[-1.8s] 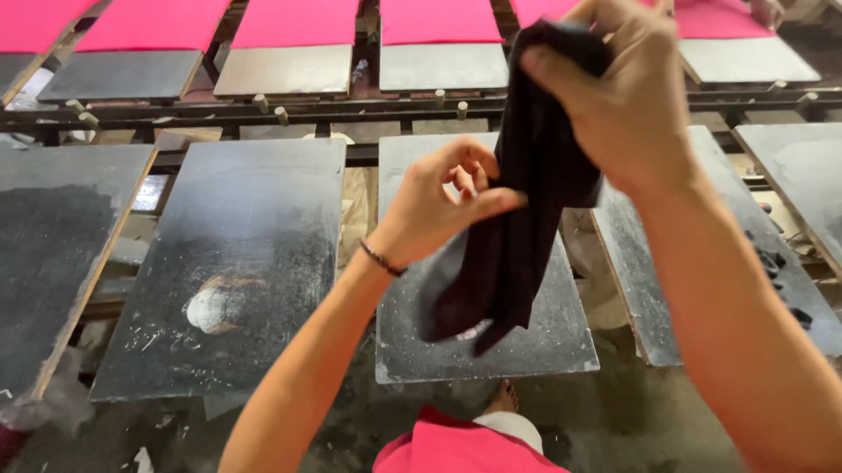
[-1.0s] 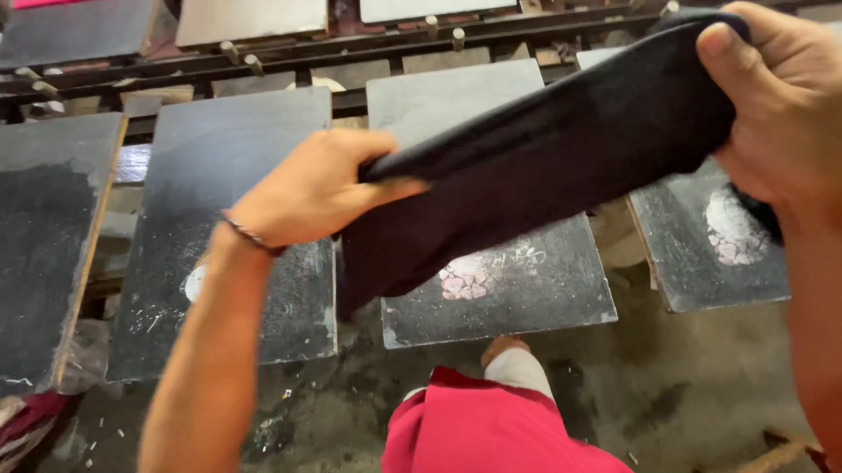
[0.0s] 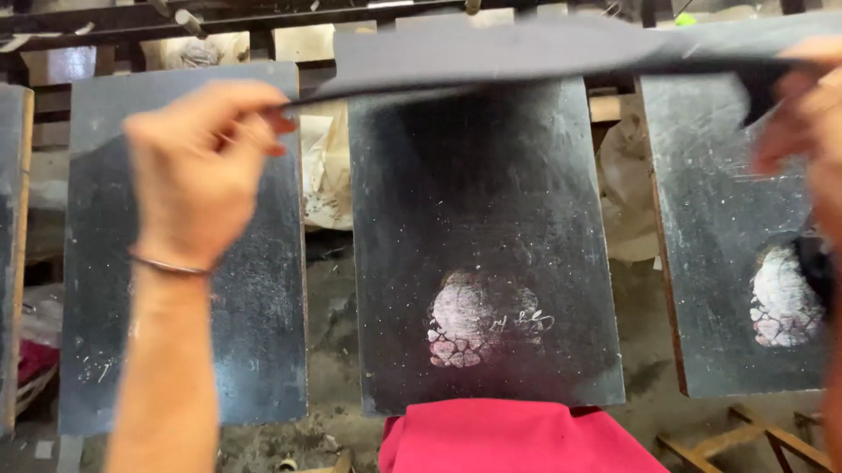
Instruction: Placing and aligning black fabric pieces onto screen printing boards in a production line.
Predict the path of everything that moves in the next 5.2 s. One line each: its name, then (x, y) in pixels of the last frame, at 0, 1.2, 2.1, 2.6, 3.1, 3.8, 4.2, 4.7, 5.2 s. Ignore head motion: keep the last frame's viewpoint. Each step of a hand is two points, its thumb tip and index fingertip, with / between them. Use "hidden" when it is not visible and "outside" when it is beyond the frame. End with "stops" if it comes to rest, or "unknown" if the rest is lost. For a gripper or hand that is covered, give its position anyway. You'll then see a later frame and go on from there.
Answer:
black fabric piece: (526, 63) (481, 306) (483, 320) (483, 320) (491, 306) (482, 301) (471, 277) (484, 294) (477, 292)
left hand: (257, 106)/(285, 94) (352, 371)/(329, 362) (448, 422)/(441, 394) outside outside (363, 405)/(355, 401) (355, 414)/(349, 409) (357, 411)/(354, 411) (354, 415)/(351, 418)

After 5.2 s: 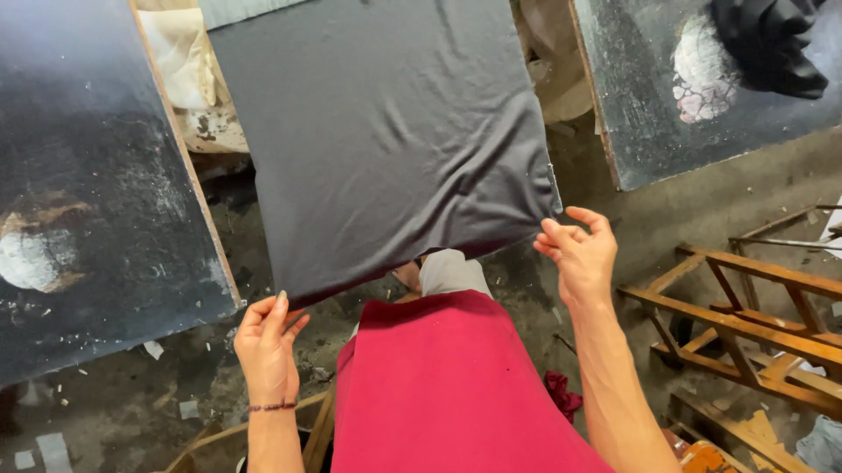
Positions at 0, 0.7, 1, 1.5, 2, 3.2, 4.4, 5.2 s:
black fabric piece: (384, 138) (391, 135) (391, 131) (462, 126) stops
black fabric piece: (770, 42) (770, 42) (770, 42) (770, 42) (770, 42) outside outside outside
left hand: (283, 300)/(282, 304) (287, 296)/(285, 295) (327, 258)/(303, 236) (423, 236)/(421, 216) outside outside outside unknown
right hand: (548, 221)/(569, 213) (569, 219)/(583, 213) (567, 188)/(582, 177) (584, 213)/(579, 215) (786, 168)/(784, 169) outside outside outside

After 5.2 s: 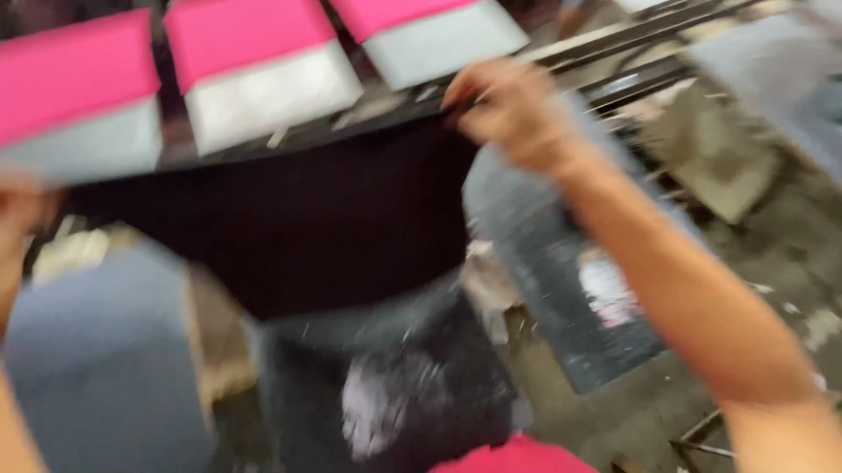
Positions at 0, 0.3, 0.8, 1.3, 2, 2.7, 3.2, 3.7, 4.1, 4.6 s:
black fabric piece: (322, 210) (335, 203) (339, 260) (336, 267) (323, 218) (361, 288) (377, 346) (386, 367) stops
right hand: (459, 121)/(450, 105) (467, 193)/(453, 187) (462, 254)/(458, 246) (448, 114)/(458, 99) (443, 212)/(455, 202) (500, 322)/(515, 309) (538, 395)/(553, 381) (556, 433)/(570, 416) (504, 455)/(504, 441) (463, 311)/(466, 304)

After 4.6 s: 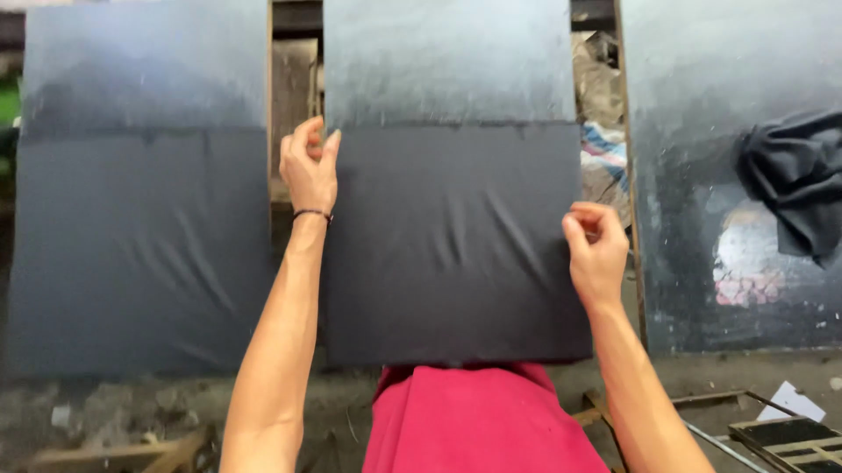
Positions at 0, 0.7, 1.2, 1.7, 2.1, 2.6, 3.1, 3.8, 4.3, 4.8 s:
black fabric piece: (458, 243) (454, 216) (457, 227) (454, 237) (454, 240) (458, 244) (462, 236) (449, 240) (454, 205) (452, 227)
left hand: (337, 135)/(323, 126) (317, 100)/(314, 109) (333, 105)/(322, 106) (403, 233)/(391, 197) (428, 314)/(407, 274) (330, 345)/(328, 354) (320, 342)/(307, 339) (327, 115)/(320, 118) (308, 82)/(308, 94) (340, 95)/(326, 99)
right hand: (568, 218)/(575, 212) (601, 107)/(615, 93) (585, 118)/(600, 107) (520, 243)/(535, 210) (542, 278)/(576, 246) (591, 349)/(601, 342) (606, 338)/(617, 330) (574, 120)/(586, 107) (619, 82)/(622, 74) (588, 105)/(591, 94)

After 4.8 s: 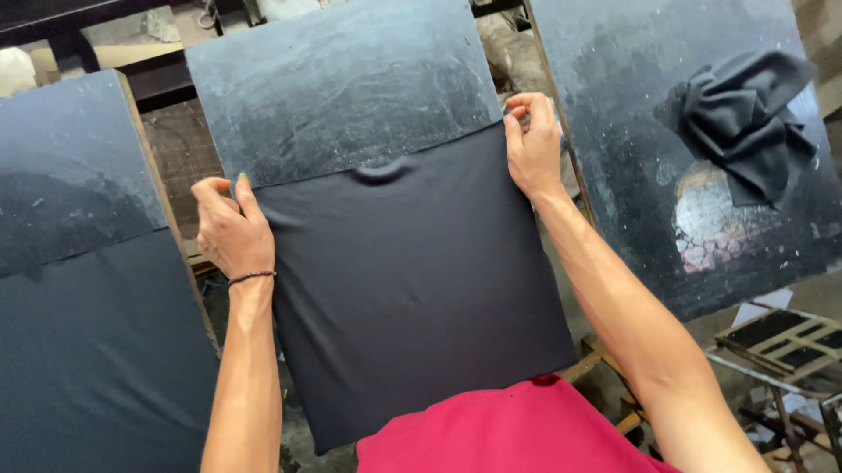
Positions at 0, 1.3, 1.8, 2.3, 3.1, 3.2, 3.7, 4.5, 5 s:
black fabric piece: (408, 279) (394, 284) (522, 305) stops
black fabric piece: (739, 125) (739, 125) (739, 125) outside outside outside outside (821, 87) outside
left hand: (240, 182)/(226, 190) (232, 191)/(231, 204) (597, 143)/(608, 127) outside outside outside outside outside/(776, 4) (700, 76)/(709, 60)
right hand: (513, 116)/(513, 105) (650, 364)/(638, 355) (781, 196)/(811, 180) outside outside outside outside outside outside

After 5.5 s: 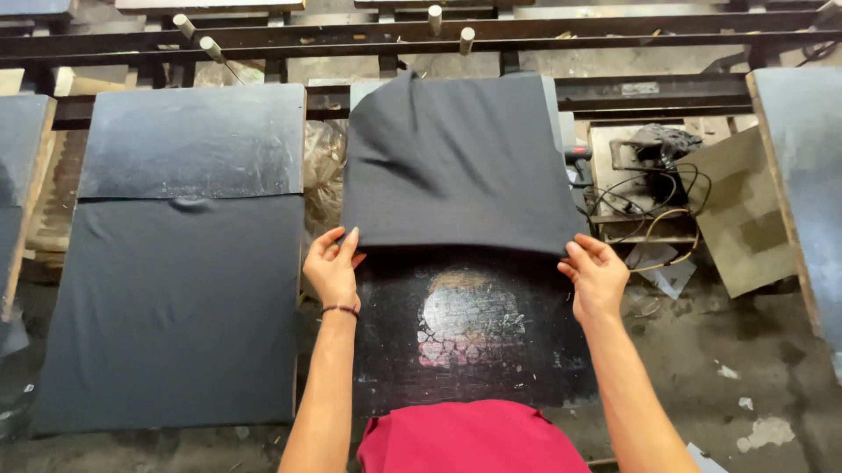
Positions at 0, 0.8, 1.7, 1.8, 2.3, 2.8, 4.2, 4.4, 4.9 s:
black fabric piece: (458, 168) (468, 299) (443, 282) (458, 279) (423, 232) (457, 280) (460, 264) (447, 165) (442, 141)
left hand: (357, 234)/(344, 232) (544, 386)/(545, 285) (569, 174)/(507, 156) (597, 218)/(546, 189) (373, 151)/(344, 105) (337, 191)/(316, 126) (254, 174)/(254, 165) (231, 110)/(233, 107) (310, 206)/(311, 216)
right hand: (572, 246)/(580, 239) (610, 319)/(632, 287) (512, 293)/(512, 267) (483, 292)/(488, 243) (541, 261)/(544, 239) (640, 309)/(673, 309) (686, 175)/(671, 174) (733, 64)/(717, 60) (589, 203)/(578, 196)

